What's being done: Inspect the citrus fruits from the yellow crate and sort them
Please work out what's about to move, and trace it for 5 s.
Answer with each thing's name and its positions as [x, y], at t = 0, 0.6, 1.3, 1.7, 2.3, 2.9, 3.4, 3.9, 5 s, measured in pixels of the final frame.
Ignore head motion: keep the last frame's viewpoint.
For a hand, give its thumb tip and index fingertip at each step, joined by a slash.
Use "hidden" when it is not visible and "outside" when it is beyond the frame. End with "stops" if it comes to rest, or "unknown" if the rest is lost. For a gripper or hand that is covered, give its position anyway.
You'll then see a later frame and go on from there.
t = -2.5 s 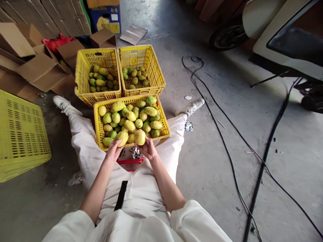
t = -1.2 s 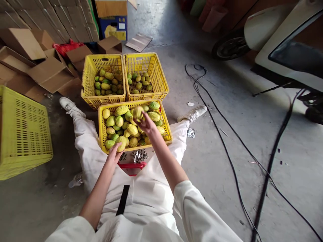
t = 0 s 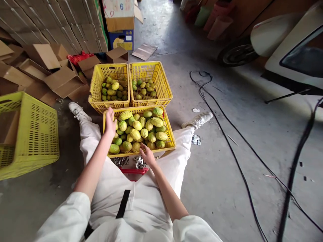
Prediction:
large ridged green-yellow citrus fruit: [114, 149] [114, 149] [114, 149] [117, 146] [123, 141] [126, 147] [124, 152] [120, 130] [123, 133]
pale green oblong citrus fruit: [151, 137] [151, 137] [148, 134] [158, 135] [160, 141] [151, 150] [154, 158] [153, 131] [157, 139]
left hand: [110, 110]/[114, 107] [131, 149]/[128, 143] [127, 152]/[126, 148] [118, 153]/[119, 147] [125, 143]/[121, 140] [126, 144]/[124, 144] [124, 153]/[120, 145] [122, 133]/[117, 124] [120, 136]/[121, 131]
right hand: [139, 148]/[139, 144] [148, 148]/[148, 143] [145, 136]/[148, 131] [161, 135]/[156, 132] [164, 136]/[159, 137] [154, 151]/[153, 146] [157, 157]/[156, 154] [154, 130]/[154, 131] [160, 139]/[158, 133]

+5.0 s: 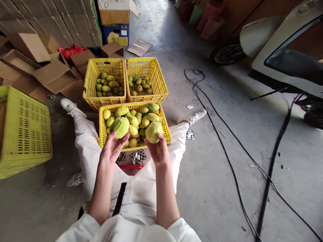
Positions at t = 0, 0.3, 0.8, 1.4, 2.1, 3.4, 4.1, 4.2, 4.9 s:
large ridged green-yellow citrus fruit: [120, 127] [120, 129] [120, 128] [122, 129] [121, 131] [122, 138] [125, 139] stops
pale green oblong citrus fruit: [154, 132] [153, 132] [154, 132] [153, 132] [151, 131] [154, 139] [150, 140] stops
left hand: [117, 130]/[118, 126] [118, 131]/[115, 126] [114, 127]/[116, 125] [118, 128]/[120, 126] [115, 129]/[118, 122] [118, 129]/[119, 126] [120, 130]/[124, 127] [118, 129]/[123, 126] [123, 133]/[127, 129]
right hand: [157, 131]/[155, 127] [154, 132]/[155, 129] [153, 135]/[157, 129] [157, 131]/[154, 129] [156, 131]/[153, 129] [159, 131]/[153, 131] [157, 132]/[149, 129] [158, 132]/[150, 129] [157, 132]/[152, 128]

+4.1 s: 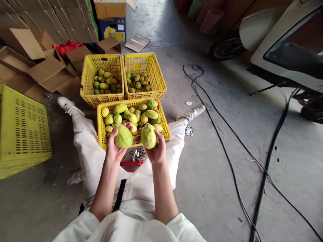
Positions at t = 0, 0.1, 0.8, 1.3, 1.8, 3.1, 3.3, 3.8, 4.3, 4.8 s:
left hand: [118, 127]/[123, 125] [116, 127]/[121, 123] [121, 130]/[125, 126] [109, 126]/[121, 122] [114, 128]/[124, 122] [114, 133]/[122, 119] [114, 131]/[119, 126] [115, 128]/[123, 120] [121, 138]/[121, 126] [117, 138]/[123, 128]
right hand: [155, 129]/[147, 125] [156, 128]/[148, 125] [155, 128]/[150, 125] [159, 128]/[151, 124] [159, 126]/[150, 123] [163, 126]/[152, 123] [158, 129]/[152, 125] [161, 128]/[152, 124] stops

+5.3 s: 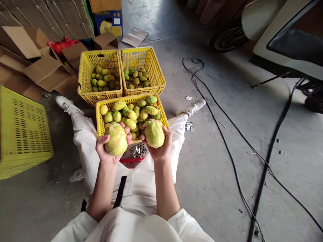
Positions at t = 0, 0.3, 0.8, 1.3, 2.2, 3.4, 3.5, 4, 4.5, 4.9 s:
large ridged green-yellow citrus fruit: [116, 139] [116, 138] [120, 132] [119, 134] [124, 131] [124, 135] [125, 135] [124, 133] [120, 136] [125, 132]
pale green oblong citrus fruit: [154, 134] [153, 131] [152, 128] [154, 129] [157, 131] [154, 132] [154, 132] [159, 130] [161, 130] [159, 128]
left hand: [109, 134]/[120, 127] [108, 131]/[120, 126] [109, 124]/[117, 118] [111, 125]/[120, 121] [114, 124]/[120, 118] [123, 125]/[128, 124] [124, 127]/[127, 124] [115, 124]/[126, 120] [113, 127]/[123, 124] [113, 120]/[124, 115]
right hand: [162, 125]/[151, 121] [154, 127]/[151, 121] [158, 122]/[153, 119] [158, 124]/[153, 122] [165, 122]/[154, 120] [164, 122]/[153, 120] [163, 122]/[153, 121] [166, 127]/[160, 121] [170, 124]/[160, 121] [169, 122]/[157, 120]

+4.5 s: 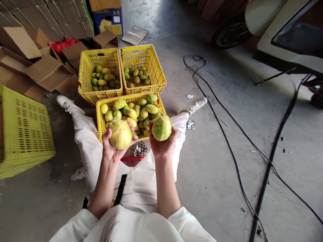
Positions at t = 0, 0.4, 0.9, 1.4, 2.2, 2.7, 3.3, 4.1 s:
large ridged green-yellow citrus fruit: [120, 134] [125, 131] [124, 132] [129, 132] [124, 132] stops
pale green oblong citrus fruit: [161, 128] [159, 127] [158, 128] [155, 127] [154, 129] [153, 127] [153, 127] [162, 128]
left hand: [112, 125]/[123, 122] [112, 118]/[124, 113] [120, 127]/[125, 120] [112, 118]/[128, 118] [114, 121]/[125, 117] [115, 122]/[123, 122] [111, 121]/[125, 120] [117, 122]/[124, 119]
right hand: [170, 122]/[160, 119] [169, 120]/[157, 118] [167, 122]/[155, 120] [160, 122]/[153, 118] [163, 122]/[153, 121] [161, 122]/[150, 120] [163, 118]/[152, 116] [170, 122]/[159, 120]

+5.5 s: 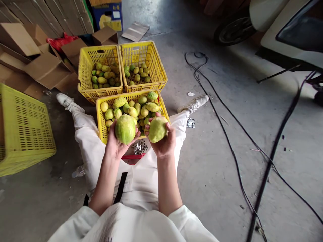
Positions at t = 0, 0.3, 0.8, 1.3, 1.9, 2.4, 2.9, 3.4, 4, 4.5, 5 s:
large ridged green-yellow citrus fruit: [125, 128] [122, 130] [121, 130] [124, 133] [125, 128] [124, 130] [124, 131] [126, 131] [123, 129] [119, 132] [127, 134]
left hand: [116, 120]/[126, 116] [113, 120]/[129, 119] [111, 119]/[123, 117] [119, 119]/[125, 118] [117, 119]/[119, 115] [119, 121]/[125, 117] [115, 117]/[128, 118] [120, 119]/[125, 117] [120, 123]/[126, 116] [118, 132]/[124, 118] [129, 139]/[134, 120]
right hand: [167, 121]/[158, 116] [162, 121]/[157, 119] [166, 118]/[158, 119] [167, 117]/[157, 117] [164, 121]/[160, 116] [167, 120]/[159, 117] [166, 117]/[155, 116] [168, 119]/[159, 115] [160, 123]/[157, 117] [170, 123]/[163, 116] [163, 121]/[161, 113]

